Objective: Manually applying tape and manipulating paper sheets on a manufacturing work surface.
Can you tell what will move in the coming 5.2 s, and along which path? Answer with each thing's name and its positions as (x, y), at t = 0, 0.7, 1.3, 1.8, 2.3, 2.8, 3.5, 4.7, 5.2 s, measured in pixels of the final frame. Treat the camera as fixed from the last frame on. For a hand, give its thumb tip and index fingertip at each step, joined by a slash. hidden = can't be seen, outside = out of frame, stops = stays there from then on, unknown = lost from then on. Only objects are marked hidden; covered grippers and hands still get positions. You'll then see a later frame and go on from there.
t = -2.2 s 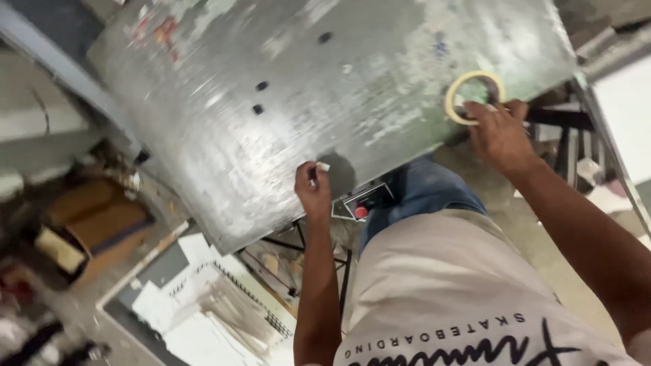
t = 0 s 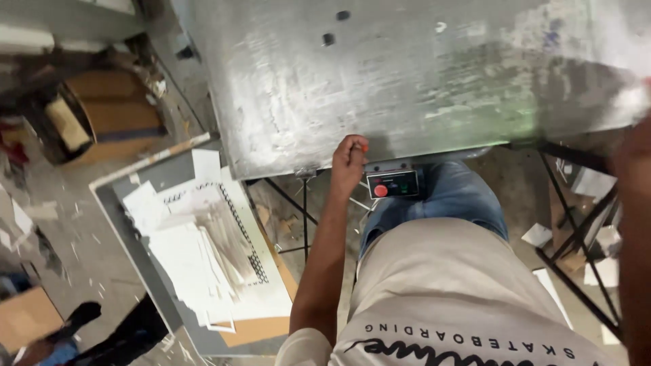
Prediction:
white dotted paper sheet: (623, 61) (381, 44) (381, 32) (382, 32) (381, 37) (381, 38) (383, 42) stops
small piece of masking tape: hidden (377, 60) (382, 34) (417, 13) (424, 15) (424, 16) (427, 20) (432, 21) (432, 15)
left hand: (358, 146)/(365, 143) (321, 127)/(324, 120) (334, 88)/(322, 72) stops
right hand: (618, 107)/(618, 66) (400, 77)/(388, 62) (403, 68)/(391, 35) (427, 55)/(425, 19) (433, 58)/(433, 25) (433, 62)/(433, 26) (442, 62)/(438, 30) (441, 64)/(440, 33) (441, 61)/(442, 26)

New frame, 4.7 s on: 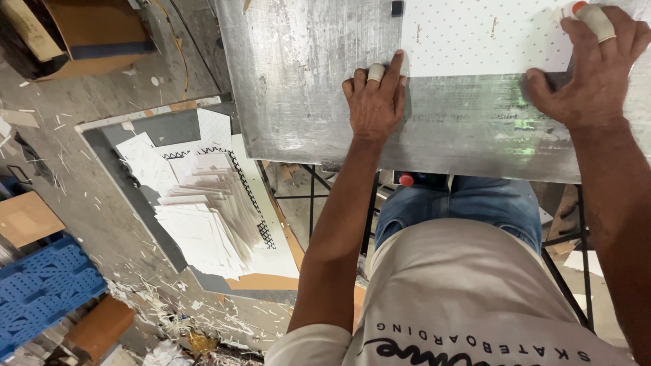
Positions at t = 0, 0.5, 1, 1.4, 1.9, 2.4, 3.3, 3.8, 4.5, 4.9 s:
small white folded tab: hidden hidden hidden hidden (393, 47) (398, 41) (395, 53) (399, 48) (403, 41) (406, 35)
small piece of masking tape: (563, 13) (564, 2) (493, 5) (495, 15) (495, 22) (492, 24) stops
left hand: (403, 79)/(399, 52) (401, 80)/(398, 53) (398, 82)/(394, 53) (383, 84)/(389, 54) (384, 45)/(386, 33) (389, 34)/(386, 33) (386, 48)/(384, 47) (398, 77)/(398, 75) (400, 41)/(398, 39) (396, 41)/(400, 29)
right hand: (546, 75)/(567, 38) (545, 68)/(572, 25) (529, 61)/(511, 21) (527, 66)/(516, 29) (524, 72)/(511, 36) stops

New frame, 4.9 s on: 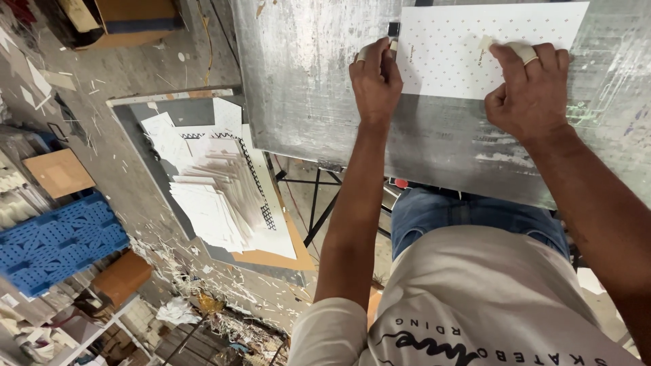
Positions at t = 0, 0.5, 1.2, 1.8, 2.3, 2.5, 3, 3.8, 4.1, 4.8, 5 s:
small piece of masking tape: (486, 42) (485, 43) (485, 44) (483, 45) (484, 44) (484, 44) (486, 44) (482, 43) (477, 35) (484, 29) (486, 28)
left hand: (384, 50)/(388, 39) (390, 57)/(389, 46) (397, 56)/(393, 47) (398, 52)/(391, 42) (399, 52)/(392, 43) (398, 53)/(392, 44) (400, 55)/(396, 44) (406, 55)/(395, 44) (405, 55)/(394, 45) (389, 47)/(385, 44) (372, 52)/(370, 48)
right hand: (515, 90)/(502, 55) (514, 89)/(501, 55) (513, 90)/(501, 57) (512, 92)/(499, 57) (512, 92)/(499, 56) (512, 91)/(499, 57) (511, 90)/(500, 56) (512, 90)/(498, 55) (483, 82)/(492, 49) (489, 85)/(499, 47) (490, 85)/(501, 47)

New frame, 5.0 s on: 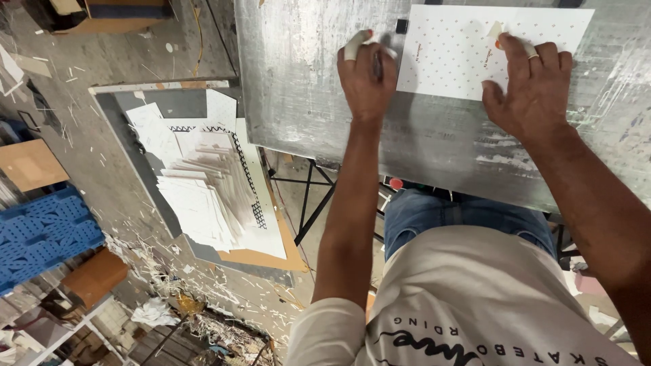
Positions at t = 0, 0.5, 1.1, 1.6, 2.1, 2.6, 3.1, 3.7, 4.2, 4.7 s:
white dotted paper sheet: (492, 52) (495, 54) (491, 52) (483, 54) (481, 53) (482, 53) (483, 57) (484, 60) (480, 66) (468, 78)
small piece of masking tape: (495, 29) (492, 32) (473, 75) (460, 106) (451, 104) (451, 104) (458, 107) (459, 108) (455, 119) (464, 105)
left hand: (381, 49)/(379, 45) (429, 85)/(431, 79) (436, 82)/(440, 79) (430, 79)/(435, 80) (430, 80)/(434, 79) (432, 82)/(437, 75) (433, 85)/(435, 83) (432, 80)/(437, 75) (433, 82)/(440, 73) (421, 150)/(416, 147)
right hand: (496, 86)/(511, 48) (498, 91)/(510, 49) (502, 85)/(506, 75) (469, 110)/(480, 100) (461, 99)/(475, 101) (465, 104)/(497, 95) (471, 99)/(501, 93) (479, 97)/(503, 78) (467, 110)/(501, 76) (491, 96)/(504, 70)

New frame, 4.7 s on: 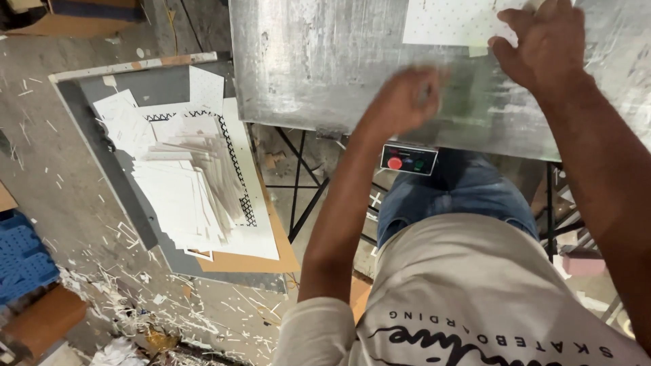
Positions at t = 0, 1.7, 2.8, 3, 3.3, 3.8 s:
white dotted paper sheet: (478, 21) hidden hidden hidden hidden outside
left hand: (437, 97)/(432, 95) (364, 161)/(363, 161) (353, 140)/(352, 136) (370, 126)/(368, 120) (391, 129)/(391, 120) (418, 98)/(419, 91)

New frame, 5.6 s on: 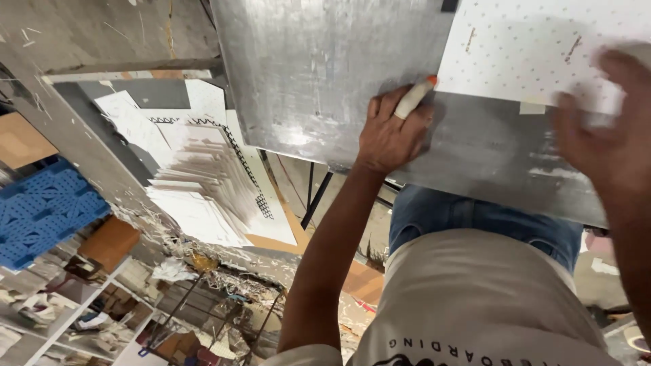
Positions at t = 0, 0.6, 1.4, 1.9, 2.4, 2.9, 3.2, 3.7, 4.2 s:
white dotted paper sheet: (554, 49) (549, 65) (550, 64) (531, 70) (532, 78) (570, 79) (570, 79) (545, 55) (544, 54)
small white folded tab: hidden hidden (419, 135) (453, 139) (491, 144) (534, 149) (433, 82) (443, 38) (444, 37)
left hand: (426, 123)/(426, 113) (422, 125)/(421, 115) (420, 131)/(424, 126) (545, 164)/(559, 158) (542, 164)/(554, 160) (532, 143)/(532, 136) (432, 85)/(428, 73) (439, 34)/(427, 31) (441, 35)/(428, 31)

